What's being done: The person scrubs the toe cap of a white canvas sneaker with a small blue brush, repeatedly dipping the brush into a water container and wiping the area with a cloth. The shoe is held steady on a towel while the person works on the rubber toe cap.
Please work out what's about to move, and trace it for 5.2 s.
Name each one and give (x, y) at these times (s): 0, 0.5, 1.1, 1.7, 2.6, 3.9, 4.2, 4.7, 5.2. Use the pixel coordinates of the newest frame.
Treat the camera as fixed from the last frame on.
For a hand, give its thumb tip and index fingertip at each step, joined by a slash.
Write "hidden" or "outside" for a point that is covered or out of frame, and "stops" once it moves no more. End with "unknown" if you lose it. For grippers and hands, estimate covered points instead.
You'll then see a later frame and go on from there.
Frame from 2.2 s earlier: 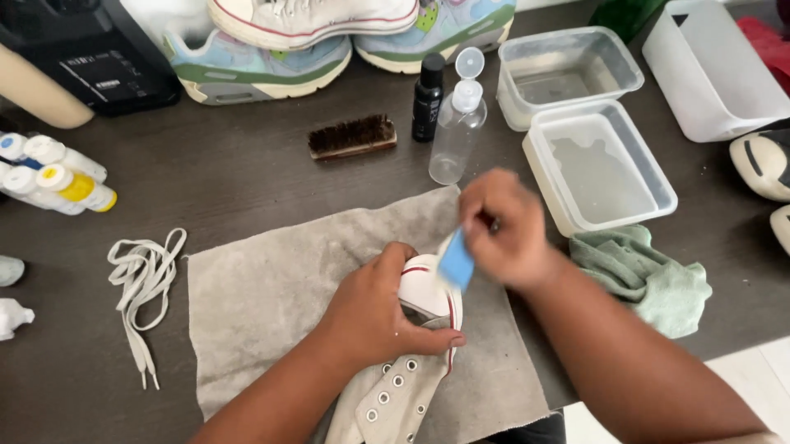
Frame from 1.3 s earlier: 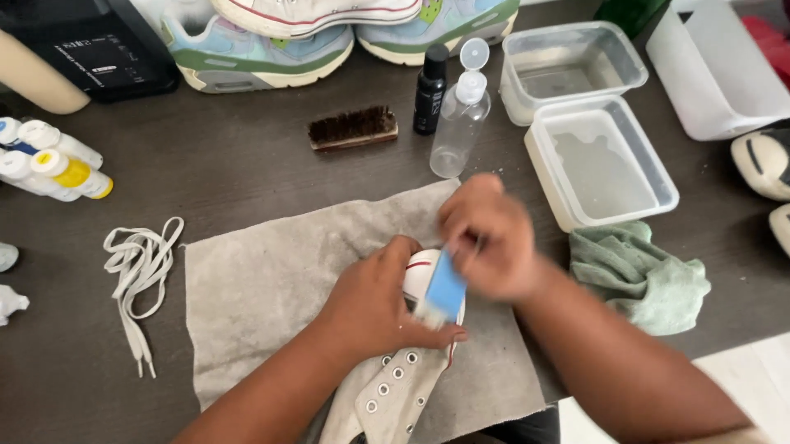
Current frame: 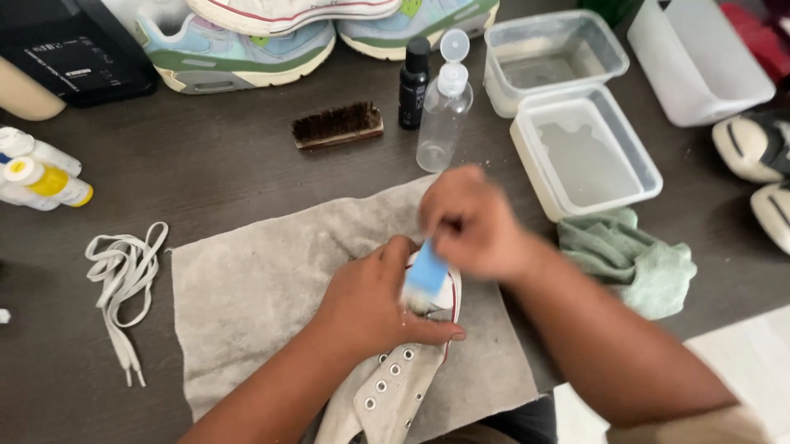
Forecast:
small blue scrub brush: (428, 266) (434, 251) (448, 229) (447, 235) (428, 281) (447, 246) (445, 243) (438, 287) (444, 228)
right hand: (432, 223)/(430, 238) (445, 213)/(441, 226) (461, 199)/(466, 199) (458, 203)/(465, 210) (428, 229)/(437, 248) (453, 208)/(455, 220) (460, 210)/(458, 220) (442, 238)/(442, 250) (460, 200)/(459, 207)

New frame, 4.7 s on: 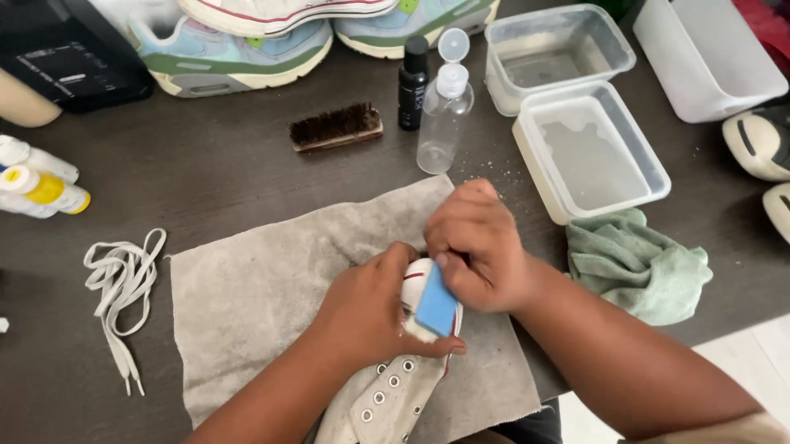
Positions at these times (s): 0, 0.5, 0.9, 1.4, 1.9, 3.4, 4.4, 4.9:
small blue scrub brush: (438, 298) (444, 235) (446, 294) (437, 246) (456, 322) (419, 270) (421, 270) (469, 314)
unlaced white canvas sneaker: (394, 369) (394, 370) (392, 369) (391, 376) (389, 374) (385, 386) stops
left hand: (459, 350)/(413, 270) (457, 348)/(407, 267) (457, 352)/(416, 270) (459, 355)/(412, 255) (444, 355)/(409, 278) (457, 363)/(422, 275) (455, 368)/(414, 280) (453, 370)/(416, 278)
right hand: (442, 248)/(442, 260) (460, 206)/(459, 213) (455, 252)/(451, 258) (457, 211)/(460, 220) (454, 272)/(463, 276) (430, 230)/(443, 238) (438, 227)/(450, 237) (460, 257)/(477, 268)

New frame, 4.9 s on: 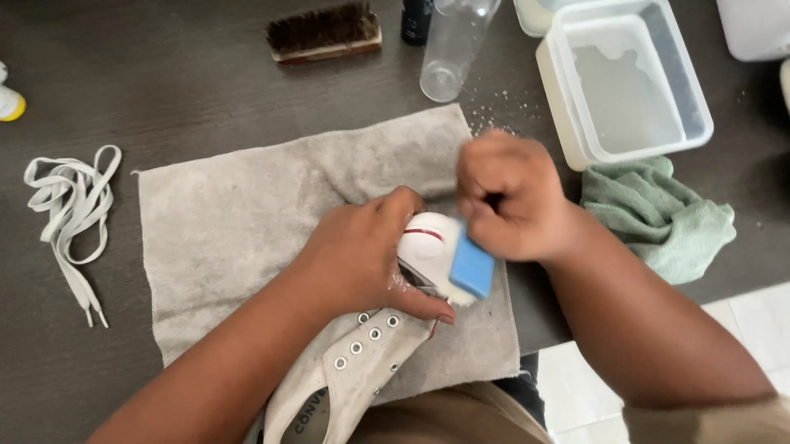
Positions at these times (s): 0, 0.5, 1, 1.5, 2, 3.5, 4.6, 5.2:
small blue scrub brush: (472, 263) (429, 215) (471, 264) (437, 221) (468, 266) (435, 210) (463, 252) (424, 177)
left hand: (446, 320)/(413, 221) (446, 319)/(408, 218) (441, 319)/(411, 218) (446, 317)/(409, 215) (440, 315)/(407, 217) (448, 315)/(411, 210) (443, 304)/(402, 214) (448, 303)/(406, 192)
right hand: (468, 198)/(486, 212) (455, 161)/(472, 175) (462, 194)/(490, 209) (461, 165)/(480, 180) (465, 196)/(486, 214) (462, 166)/(474, 176) (473, 189)/(492, 203) (453, 137)/(463, 160)

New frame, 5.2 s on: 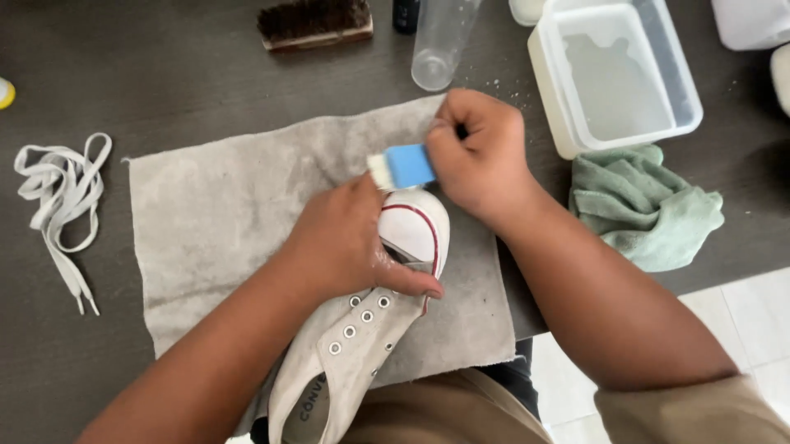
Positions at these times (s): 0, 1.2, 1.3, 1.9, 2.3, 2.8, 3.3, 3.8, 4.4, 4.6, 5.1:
small blue scrub brush: (412, 165) (612, 67) (611, 67) (654, 4) outside (729, 0) (728, 3) (725, 3) stops
unlaced white canvas sneaker: (362, 317) (364, 309) (365, 310) (365, 311) (368, 301) (380, 286) stops
right hand: (441, 125)/(451, 148) (625, 87)/(633, 75) (626, 90)/(633, 71) (667, 47)/(683, 19) (698, 42)/(733, 12) (706, 52)/(749, 30) stops

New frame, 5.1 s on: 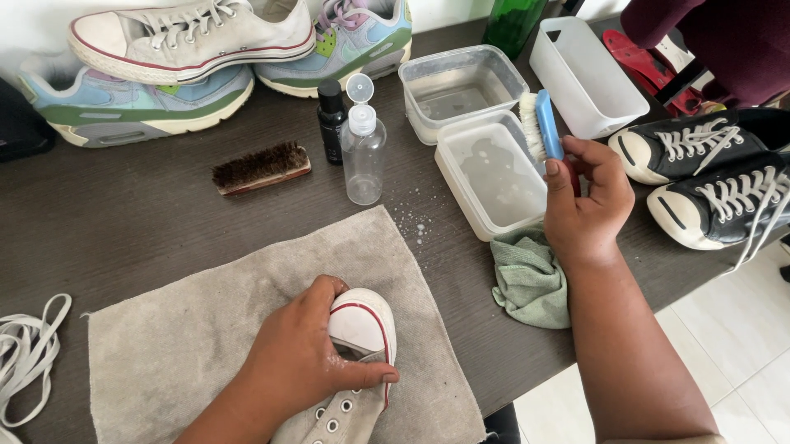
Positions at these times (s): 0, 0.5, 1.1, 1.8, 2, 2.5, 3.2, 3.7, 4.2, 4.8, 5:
small blue scrub brush: (548, 128) (551, 127) (537, 130) (531, 133) (534, 130) (536, 130) (539, 127) (546, 128) (555, 127) (554, 125) (591, 121)
unlaced white canvas sneaker: (344, 390) (345, 390) (345, 390) (344, 391) (344, 391) (344, 391) (345, 391) (344, 392) (345, 391) (342, 393) (332, 410)
right hand: (553, 160)/(574, 143) (562, 159)/(590, 126) (549, 162)/(559, 142) (544, 163)/(553, 144) (547, 161)/(553, 144) (547, 162)/(555, 141) (553, 159)/(558, 140) (557, 160)/(564, 140) (565, 159)/(572, 142) (563, 156)/(573, 142) (594, 163)/(602, 132)

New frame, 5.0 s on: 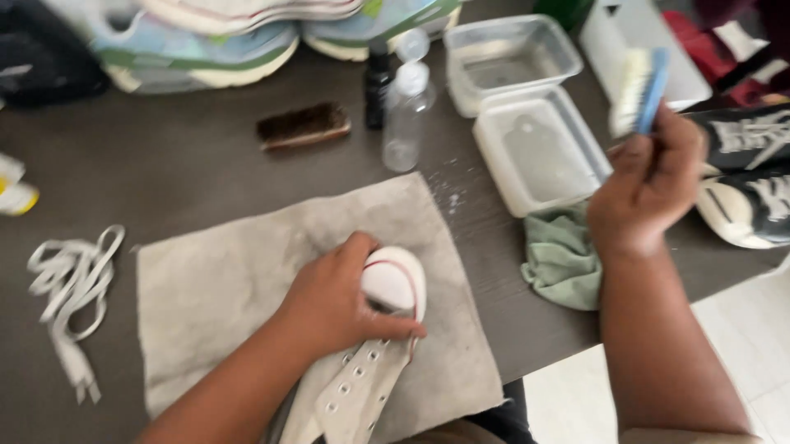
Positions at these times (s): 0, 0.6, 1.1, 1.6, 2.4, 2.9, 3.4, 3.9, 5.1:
small blue scrub brush: (649, 96) (380, 252) (397, 267) (405, 258) (419, 279) (411, 259) (415, 278) (413, 258) (409, 251)
right hand: (647, 141)/(659, 109) (399, 240)/(394, 231) (402, 233)/(404, 244) (408, 220)/(402, 233) (425, 247)/(401, 251) (419, 229)/(404, 231) (420, 246)/(410, 244) (417, 222)/(410, 228) (412, 219)/(410, 228)

